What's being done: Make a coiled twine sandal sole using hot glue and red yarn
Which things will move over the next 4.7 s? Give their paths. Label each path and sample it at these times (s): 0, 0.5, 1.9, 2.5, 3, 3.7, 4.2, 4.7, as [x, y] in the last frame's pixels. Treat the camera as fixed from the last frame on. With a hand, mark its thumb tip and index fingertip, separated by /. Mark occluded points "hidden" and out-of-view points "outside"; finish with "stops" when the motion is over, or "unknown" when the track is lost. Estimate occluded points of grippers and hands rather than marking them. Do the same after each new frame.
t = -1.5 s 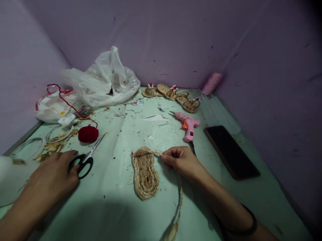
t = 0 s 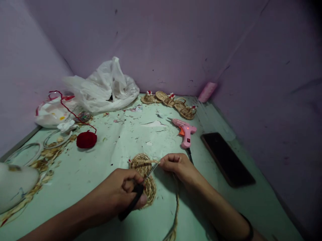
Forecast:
black-handled scissors: [141, 185] [146, 181] [139, 191] [138, 196] [98, 180] [93, 167] stops
long twisted twine strand: [177, 197] [172, 196] [172, 206] [174, 210] [192, 220] [174, 160] [181, 168] [134, 155]
left hand: [149, 198]/[143, 192] [146, 198]/[147, 200] [135, 214]/[140, 211] [130, 211]/[140, 214] [91, 186]/[100, 170] [145, 161]/[150, 157] [138, 154]/[143, 158] [130, 148]/[131, 156]
right hand: [160, 165]/[161, 167] [157, 168]/[160, 172] [153, 180]/[154, 181] [154, 183]/[156, 185] [177, 157]/[173, 155] [156, 163]/[156, 177] [141, 149]/[142, 155] [130, 155]/[129, 159]

